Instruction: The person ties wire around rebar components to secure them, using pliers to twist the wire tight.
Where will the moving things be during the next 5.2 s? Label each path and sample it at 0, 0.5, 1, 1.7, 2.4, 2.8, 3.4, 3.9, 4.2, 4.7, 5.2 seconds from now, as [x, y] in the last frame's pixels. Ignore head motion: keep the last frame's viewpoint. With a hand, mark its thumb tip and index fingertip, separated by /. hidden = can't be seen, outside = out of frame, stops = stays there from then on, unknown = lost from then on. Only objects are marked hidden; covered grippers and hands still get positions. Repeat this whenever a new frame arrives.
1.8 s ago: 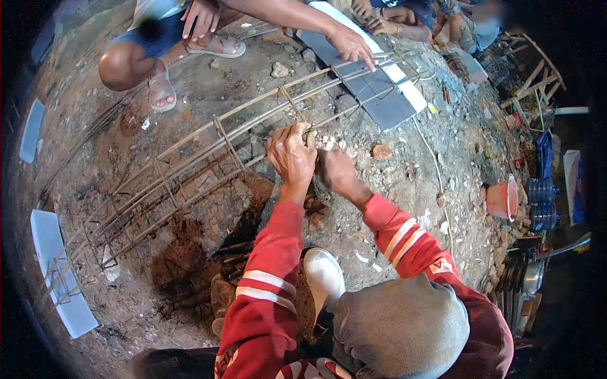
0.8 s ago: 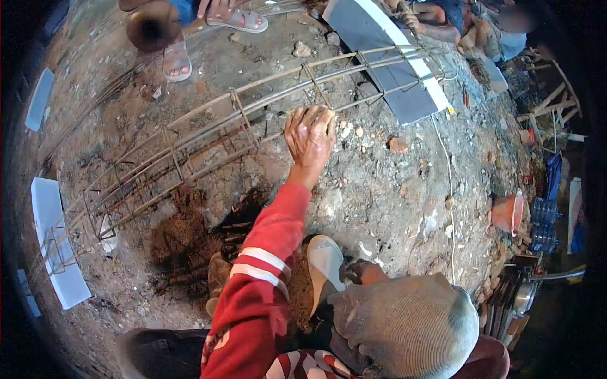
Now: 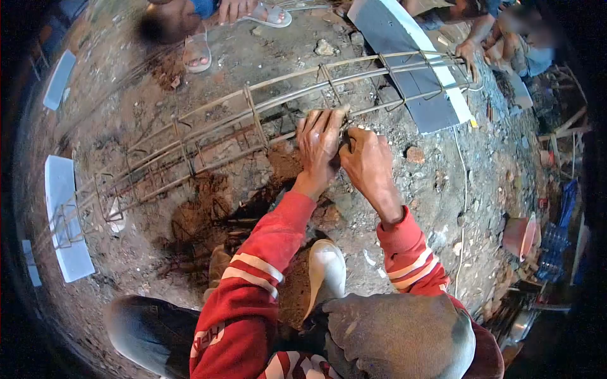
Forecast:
long-handled metal pliers: [241, 229] [241, 229] [241, 229] [287, 229] [432, 161] [384, 126] [381, 127] [361, 131] [370, 148] [350, 164] [361, 146]
thin dark tie wire: [344, 133] [358, 113] [340, 122] hidden hidden [358, 182] [357, 187] [352, 167] [344, 167] hidden hidden
left hand: [342, 132]/[347, 104] [355, 122]/[341, 97] [314, 169]/[312, 147] [250, 230]/[255, 210] [355, 181]/[354, 185] [321, 93]/[333, 98] [332, 94]/[339, 101] [324, 97]/[330, 104] [326, 101]/[332, 108] [334, 101]/[340, 109] [338, 103]/[344, 111]
right hand: [350, 144]/[352, 143] [369, 117]/[366, 115] [349, 120]/[364, 118] [317, 194]/[316, 177] [411, 153]/[389, 134] [400, 144]/[389, 120] [390, 136]/[388, 117] [365, 143]/[367, 126] [357, 173]/[358, 148] [354, 191]/[358, 176] [388, 172]/[386, 151]

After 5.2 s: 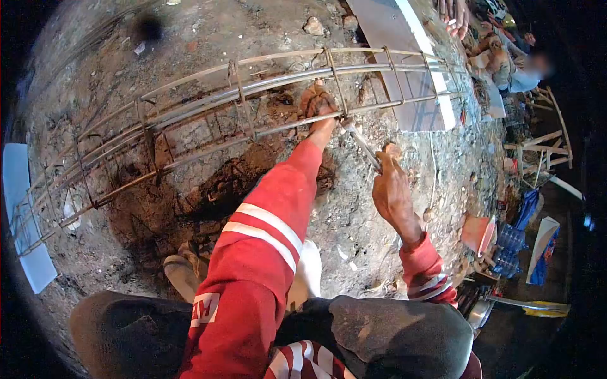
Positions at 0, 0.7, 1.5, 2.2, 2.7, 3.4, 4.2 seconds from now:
long-handled metal pliers: [368, 153] [357, 171] [371, 160] [369, 171] [363, 166] [370, 169] [371, 170]
left hand: [326, 90]/[330, 99] [316, 93]/[320, 104] [319, 113]/[326, 109] [373, 130]/[377, 136] [379, 134]/[387, 139] [372, 124]/[371, 137] [379, 125]/[384, 140]
right hand: [381, 177]/[383, 155] [351, 191]/[350, 176] [379, 194]/[392, 174] [369, 194]/[376, 179] [352, 189]/[365, 191] [362, 188]/[375, 185] [363, 209]/[366, 211]

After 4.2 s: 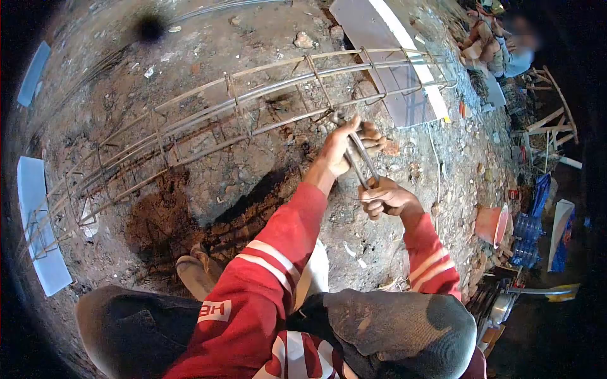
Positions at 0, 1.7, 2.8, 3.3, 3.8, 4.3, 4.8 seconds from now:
long-handled metal pliers: [359, 159] [350, 167] [249, 25] [349, 66] [373, 15] [277, 213] [335, 224]
left hand: [361, 117]/[368, 129] [362, 115]/[365, 128] [169, 24]/[194, 29] [277, 12]/[307, 35] outside [310, 155]/[305, 159] [423, 126]/[407, 135]
right hand: [357, 197]/[362, 200] [357, 204]/[343, 210] [436, 148]/[437, 177] [438, 88]/[435, 87] [444, 103]/[447, 99] [493, 107]/[493, 102] [446, 117]/[436, 117]

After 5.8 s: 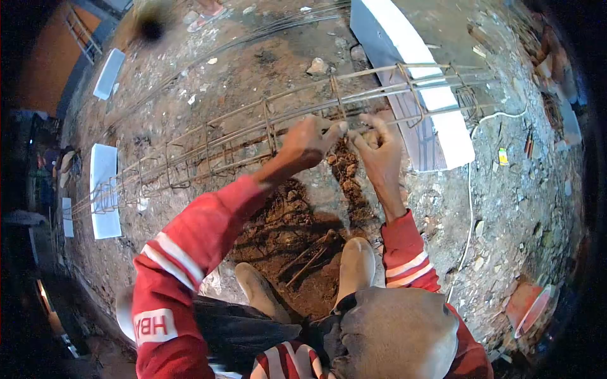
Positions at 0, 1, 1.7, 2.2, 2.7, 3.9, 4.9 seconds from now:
thin dark tie wire: [348, 132] [378, 153] [358, 169] [343, 146] [349, 143] [361, 126] hidden
left hand: [344, 127]/[333, 134] [371, 137]/[372, 137] [350, 146]/[353, 150] [332, 123]/[314, 127] [348, 128]/[336, 127] [348, 133]/[346, 130] [361, 140]/[346, 121]
right hand: [357, 134]/[364, 125] [387, 168]/[380, 162] [366, 180]/[359, 175] [356, 163]/[349, 158] [355, 147]/[352, 145] [381, 110]/[377, 116] [368, 152]/[375, 129]

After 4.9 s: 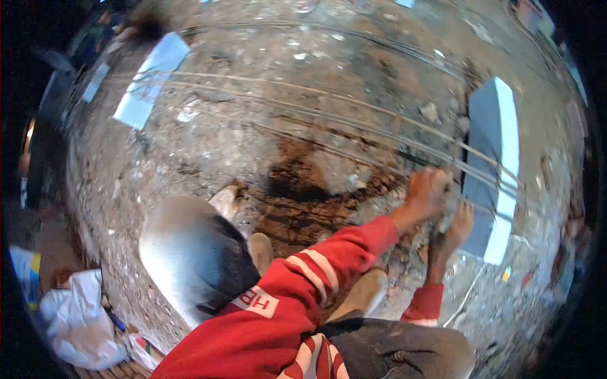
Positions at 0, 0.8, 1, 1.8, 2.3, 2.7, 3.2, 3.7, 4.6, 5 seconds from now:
long-handled metal pliers: [359, 269] [359, 269] [359, 269] [359, 269] [359, 269] [359, 269] [359, 269] [359, 269] [359, 269] [391, 247]
thin dark tie wire: hidden hidden hidden hidden hidden [437, 213] [459, 200] [445, 200] hidden hidden
left hand: [445, 199]/[446, 178] [444, 196]/[444, 189] [442, 199]/[443, 189] [443, 193]/[444, 183] [443, 199]/[446, 181] [436, 209]/[444, 199] [447, 205]/[443, 195] [421, 195]/[420, 192] [371, 248]/[386, 232] [347, 251]/[356, 237]
right hand: [444, 212]/[461, 199] [444, 244]/[441, 247] [419, 248]/[416, 251] [423, 273]/[430, 264] [445, 210]/[435, 204] [437, 224]/[439, 217] [470, 217]/[467, 211] [448, 205]/[458, 205] [402, 258]/[397, 261] [436, 220]/[432, 219]

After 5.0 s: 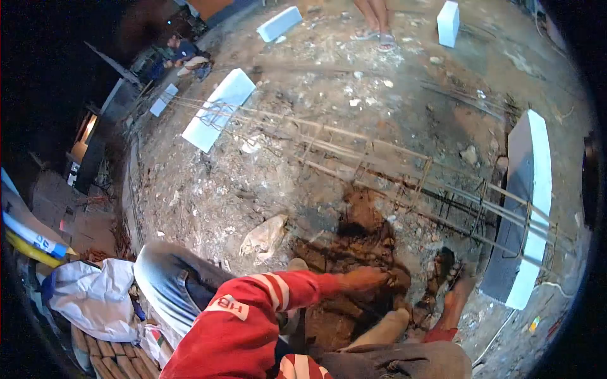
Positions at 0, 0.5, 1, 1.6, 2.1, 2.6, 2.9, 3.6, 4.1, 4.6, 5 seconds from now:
long-handled metal pliers: [425, 259] [464, 229] [496, 315] [486, 261] [473, 265] [476, 275] [468, 286] [485, 275] [476, 280] [479, 288] [477, 289]
thin dark tie wire: hidden hidden hidden [462, 319] [407, 341] hidden hidden hidden hidden hidden hidden
left hand: [377, 287]/[388, 275] [482, 194]/[482, 185] [437, 251]/[435, 251] [469, 203]/[477, 212] [474, 221]/[477, 233] [479, 219]/[479, 229] [481, 222]/[480, 231] [486, 220]/[484, 228] [485, 224]/[482, 233] [485, 218]/[482, 228] [465, 256]/[479, 265]
right hand: [466, 263]/[462, 262] [440, 266]/[488, 216] [491, 318]/[494, 300] [497, 286]/[499, 257] [463, 292]/[475, 275] [473, 300]/[483, 285] [463, 302]/[456, 299] [477, 299]/[492, 277] [459, 298]/[462, 299] [462, 315]/[465, 322] [446, 318]/[459, 331]

